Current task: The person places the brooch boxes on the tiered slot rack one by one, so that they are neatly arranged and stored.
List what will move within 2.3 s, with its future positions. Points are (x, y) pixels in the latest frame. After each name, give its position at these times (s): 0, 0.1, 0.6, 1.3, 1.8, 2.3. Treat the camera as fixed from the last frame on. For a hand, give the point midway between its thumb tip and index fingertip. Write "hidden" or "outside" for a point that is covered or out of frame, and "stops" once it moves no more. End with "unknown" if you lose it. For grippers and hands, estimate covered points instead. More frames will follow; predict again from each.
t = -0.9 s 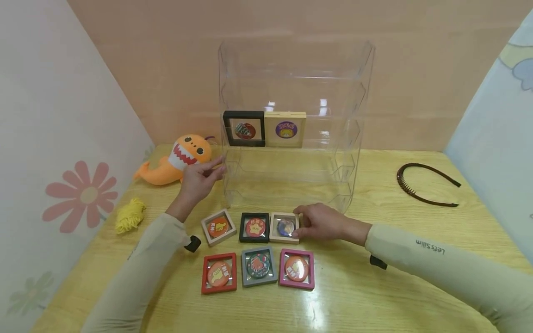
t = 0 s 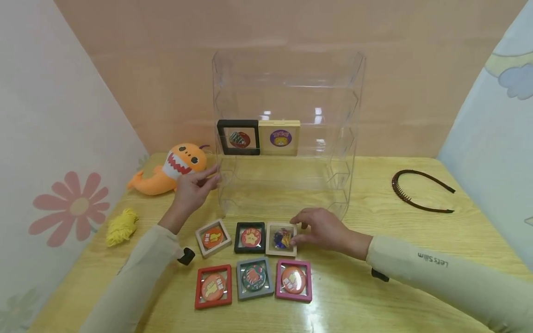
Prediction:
small beige brooch box with dark blue badge: hidden (282, 240) (283, 239) (283, 236) (283, 231) (281, 216)

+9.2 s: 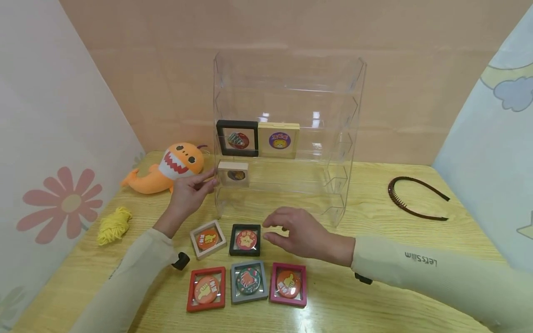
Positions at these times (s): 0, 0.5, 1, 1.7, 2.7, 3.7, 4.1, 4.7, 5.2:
magenta brooch box with orange badge: (288, 284) (288, 284) (288, 284) (290, 285) (293, 278) (293, 248) (292, 224) (285, 191) (279, 173)
right hand: (266, 235) (287, 265) (301, 289) (303, 286) (308, 270) (310, 244) (309, 221) (301, 186) (296, 169)

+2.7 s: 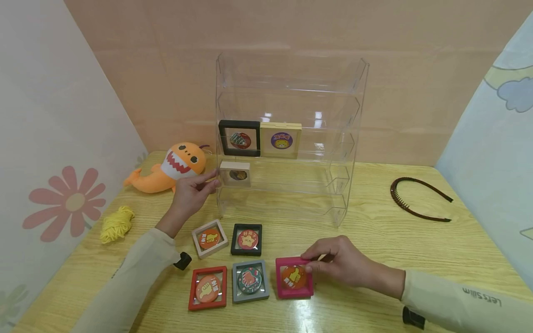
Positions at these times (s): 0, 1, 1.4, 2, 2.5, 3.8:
magenta brooch box with orange badge: (294, 277) (295, 248) (294, 224) (287, 190) (281, 172) (271, 176)
right hand: (309, 270) (311, 243) (310, 221) (303, 186) (297, 168) (284, 173)

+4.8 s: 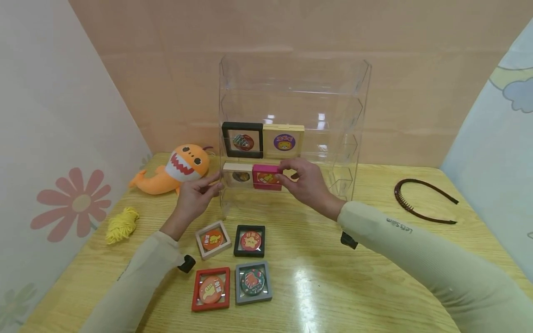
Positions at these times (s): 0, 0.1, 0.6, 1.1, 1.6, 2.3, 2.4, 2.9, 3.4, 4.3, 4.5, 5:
gray brooch box with green badge: (253, 282) (253, 282) (253, 282) (253, 282) (253, 282) (254, 282) (255, 283) (258, 288) (258, 291) (275, 270) (279, 261) (294, 225)

